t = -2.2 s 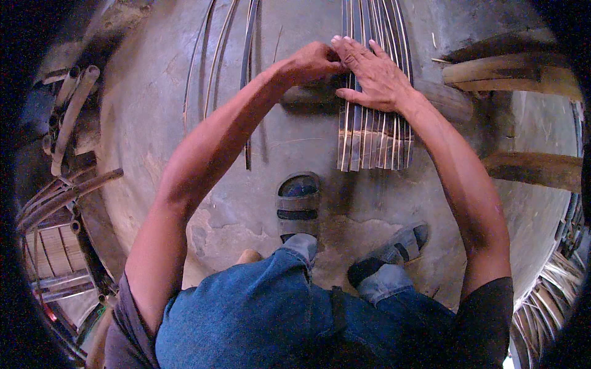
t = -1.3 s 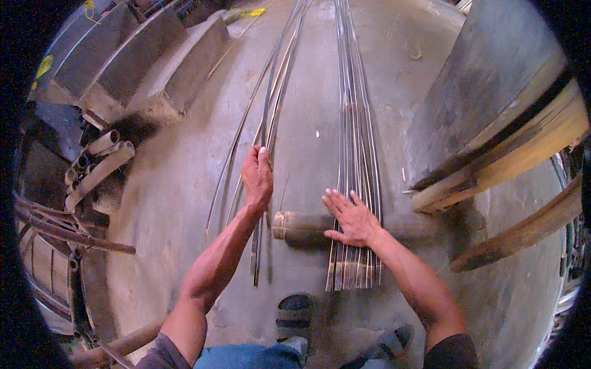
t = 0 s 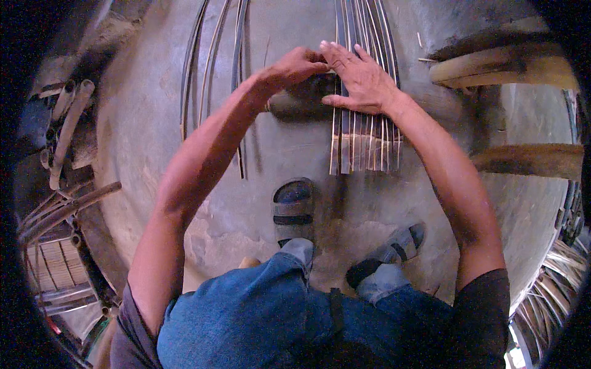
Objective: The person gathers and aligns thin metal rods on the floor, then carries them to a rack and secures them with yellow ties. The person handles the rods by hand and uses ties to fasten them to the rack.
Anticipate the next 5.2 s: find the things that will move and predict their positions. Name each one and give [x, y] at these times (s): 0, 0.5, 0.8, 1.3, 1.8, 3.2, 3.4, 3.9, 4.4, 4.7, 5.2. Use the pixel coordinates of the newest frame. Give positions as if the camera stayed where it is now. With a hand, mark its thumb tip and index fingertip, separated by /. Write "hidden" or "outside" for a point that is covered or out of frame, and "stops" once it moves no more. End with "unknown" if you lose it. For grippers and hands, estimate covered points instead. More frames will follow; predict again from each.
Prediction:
long thin dark strip: [335, 85] [337, 91] [289, 15] outside outside hidden hidden hidden hidden hidden hidden
long thin dark strip: [345, 85] [345, 85] [345, 85] [345, 85] [345, 85] [283, 7] outside outside outside outside outside
left hand: [328, 70]/[327, 68] [337, 75]/[334, 72] [295, 35]/[294, 44] outside/[282, 2] [298, 34]/[302, 39] [297, 33]/[298, 39] [287, 12]/[291, 17] [287, 42]/[290, 45] [301, 74]/[300, 73] [283, 63]/[281, 66] [323, 65]/[321, 60]
right hand: [324, 97]/[322, 47] [327, 100]/[323, 50] [326, 108]/[324, 59] [322, 102]/[320, 58] [321, 103]/[319, 57] [325, 100]/[325, 53] [327, 101]/[326, 53] unknown

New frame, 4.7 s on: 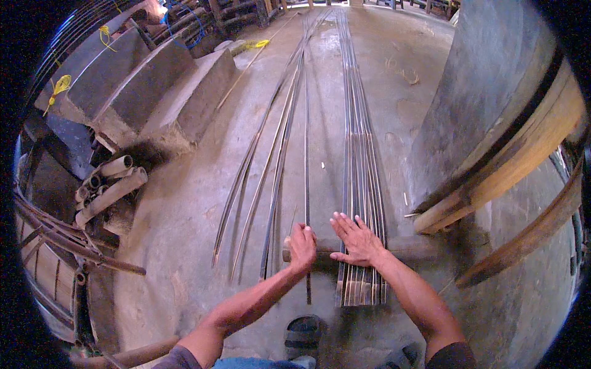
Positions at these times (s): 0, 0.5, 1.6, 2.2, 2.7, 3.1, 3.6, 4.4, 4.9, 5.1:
long thin dark strip: [345, 166] [345, 166] [310, 188] [248, 160] [240, 168] hidden hidden hidden hidden hidden
long thin dark strip: hidden hidden [354, 166] [354, 166] [354, 166] [354, 166] [351, 234] [309, 157] [315, 170] [311, 174]
left hand: [306, 226]/[304, 227] [334, 229]/[333, 224] [308, 204]/[310, 208] [245, 177]/[241, 174] [219, 212]/[215, 208] [327, 219]/[330, 213] [347, 237]/[343, 233] [309, 203]/[314, 203] [316, 231]/[320, 230] [308, 225]/[305, 220]

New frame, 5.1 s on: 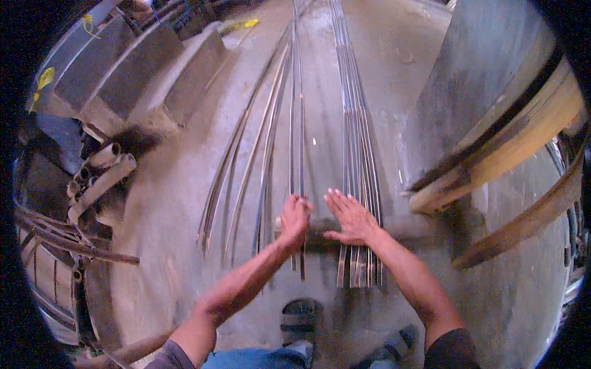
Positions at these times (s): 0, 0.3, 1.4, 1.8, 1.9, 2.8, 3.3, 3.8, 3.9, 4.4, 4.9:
long thin dark strip: [345, 148] [345, 148] [314, 164] [240, 134] [231, 140] hidden hidden hidden hidden hidden hidden
long thin dark strip: hidden hidden hidden [348, 143] [348, 143] [354, 217] [351, 223] [304, 143] [302, 140] [316, 146] [313, 145]
left hand: [300, 201]/[297, 196] [325, 195]/[327, 184] [311, 176]/[316, 183] [243, 155]/[240, 154] [229, 159]/[226, 159] [353, 203]/[351, 196] [349, 206]/[350, 196] [308, 187]/[309, 182] [307, 191]/[309, 186] [321, 220]/[320, 213] [317, 211]/[315, 204]
right hand: [326, 234]/[328, 195] [326, 231]/[332, 183] [329, 231]/[334, 186] [326, 234]/[331, 191] unknown

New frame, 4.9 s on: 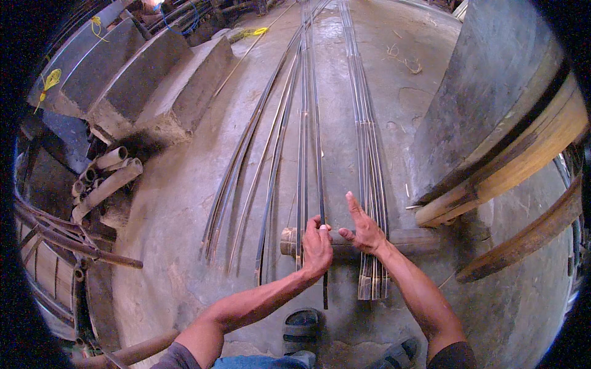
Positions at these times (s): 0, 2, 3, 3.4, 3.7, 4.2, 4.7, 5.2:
long thin dark strip: [319, 161] [309, 217] stops
long thin dark strip: [358, 157] [276, 155] hidden hidden hidden hidden hidden hidden
long thin dark strip: hidden [359, 169] [359, 169] [366, 225] [365, 228] [312, 162] [325, 164] [312, 154]
left hand: [323, 226]/[321, 219] [284, 177]/[283, 178] [281, 194]/[280, 185] [362, 228]/[354, 225] [361, 230]/[357, 226] [315, 196]/[320, 196] [331, 234]/[332, 232] [314, 206]/[314, 205]

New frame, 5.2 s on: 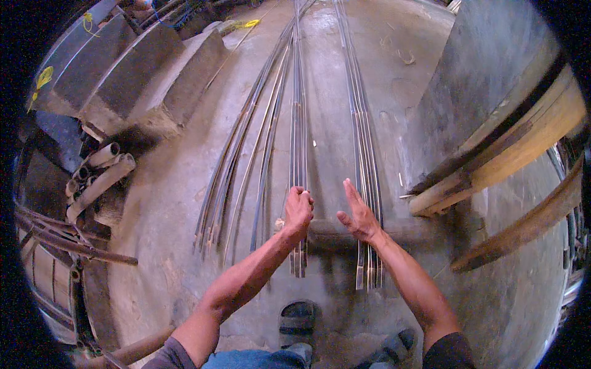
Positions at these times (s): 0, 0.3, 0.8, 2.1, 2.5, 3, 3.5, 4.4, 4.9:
long thin dark strip: [356, 148] [356, 148] [360, 225] [356, 233] [329, 163] [230, 148] hidden hidden hidden
long thin dark strip: hidden hidden hidden hidden hidden [356, 149] [356, 149] [328, 146] [336, 146]
left hand: [309, 195]/[308, 194] [343, 218]/[340, 208] [375, 269]/[371, 264] [355, 250]/[356, 252] [323, 222]/[324, 222] [227, 172]/[224, 171] [300, 199]/[299, 191] [328, 239]/[333, 238] [349, 270]/[351, 263]
right hand: [338, 215]/[349, 181] [347, 201]/[353, 173] [344, 199]/[349, 172] [349, 218]/[350, 187] [352, 225]/[355, 192] [349, 225]/[353, 194] [354, 219]/[355, 189] unknown

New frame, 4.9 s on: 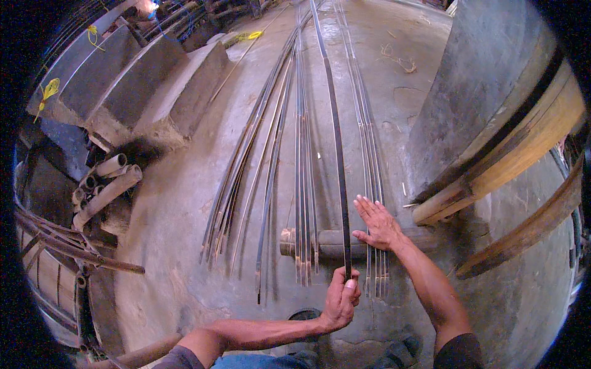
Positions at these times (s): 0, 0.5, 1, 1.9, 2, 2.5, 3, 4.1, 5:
long thin dark strip: [340, 157] [329, 161] [317, 187] hidden hidden hidden hidden hidden hidden
long thin dark strip: [363, 157] [363, 157] [363, 157] [354, 200] [334, 168] [234, 151] hidden hidden hidden
long thin dark strip: hidden hidden hidden [374, 199] [374, 199] [374, 199] [374, 199] [329, 165] [316, 173]
left hand: [353, 279]/[355, 272] [342, 269]/[345, 264] [322, 215]/[314, 200] [342, 247]/[350, 253] [324, 224]/[331, 228] [222, 185]/[220, 185] [283, 208]/[282, 198] [340, 263]/[348, 266] [322, 223]/[315, 211]

